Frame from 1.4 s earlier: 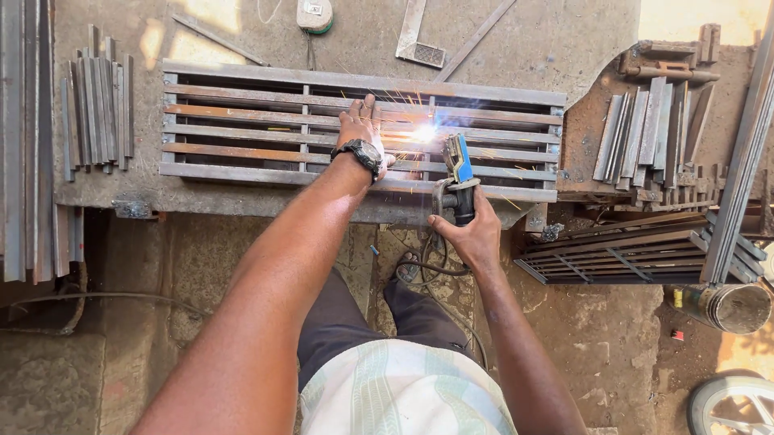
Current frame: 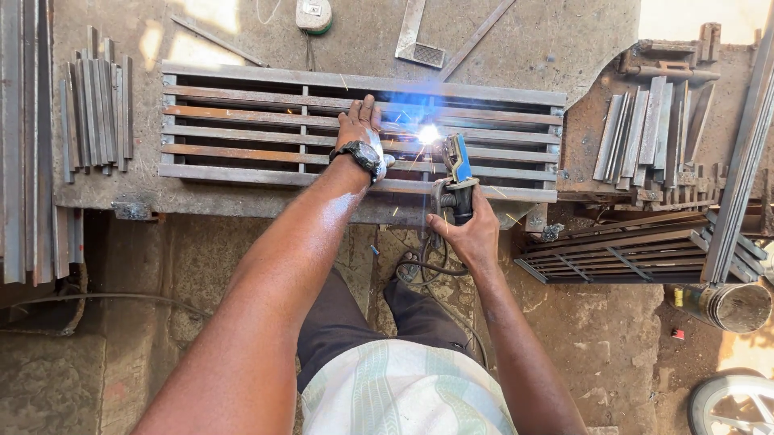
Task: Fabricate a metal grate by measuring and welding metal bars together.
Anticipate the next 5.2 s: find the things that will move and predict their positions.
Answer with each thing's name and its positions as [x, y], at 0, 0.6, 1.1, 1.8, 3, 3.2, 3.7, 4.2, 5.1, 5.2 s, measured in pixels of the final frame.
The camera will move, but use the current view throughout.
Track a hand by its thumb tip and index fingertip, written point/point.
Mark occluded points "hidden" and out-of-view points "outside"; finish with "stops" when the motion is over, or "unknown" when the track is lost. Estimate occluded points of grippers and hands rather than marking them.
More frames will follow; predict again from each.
blue and black welding electrode holder: [461, 181] [462, 187] [457, 187] [457, 188] [458, 187] [462, 188] [458, 195] stops
left hand: [397, 160]/[376, 106] [374, 126]/[375, 90] [370, 112]/[373, 94] [369, 122]/[372, 97] [373, 130]/[375, 96] [369, 129]/[371, 94] [376, 145]/[378, 81] [375, 152]/[381, 86] [377, 124]/[380, 80] [375, 135]/[379, 81]
right hand: [429, 217]/[472, 183] [431, 222]/[465, 185] [427, 224]/[469, 187] [427, 227]/[463, 189] [426, 224]/[464, 192] [431, 225]/[466, 195] [427, 231]/[462, 199] stops

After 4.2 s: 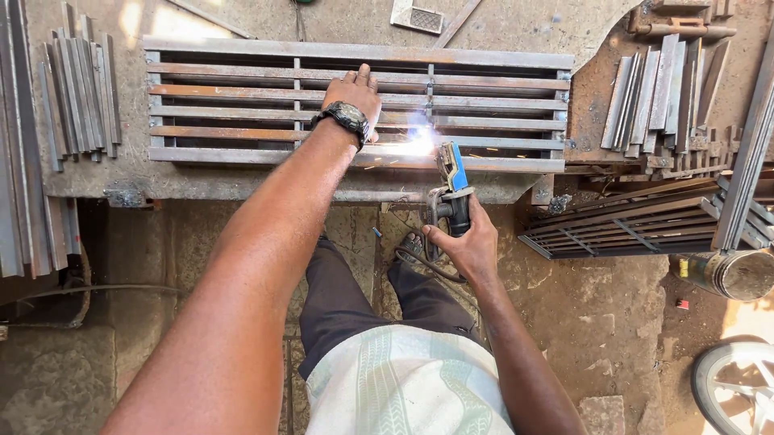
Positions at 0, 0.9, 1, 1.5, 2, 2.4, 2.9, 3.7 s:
blue and black welding electrode holder: [455, 190] [455, 190] [456, 190] [454, 187] [469, 185] [654, 335] [719, 376] [717, 4]
left hand: [371, 146]/[373, 77] [371, 117]/[372, 70] [370, 129]/[371, 72] [370, 139]/[371, 71] [374, 133]/[377, 64] [384, 115]/[379, 57] [377, 117]/[375, 64] [363, 133]/[356, 90]
right hand: [425, 228]/[463, 192] [424, 227]/[462, 192] [424, 227]/[461, 192] [422, 225]/[464, 191] [433, 221]/[463, 194] [657, 352]/[646, 331] [736, 366]/[767, 362] [718, 28]/[739, 23]

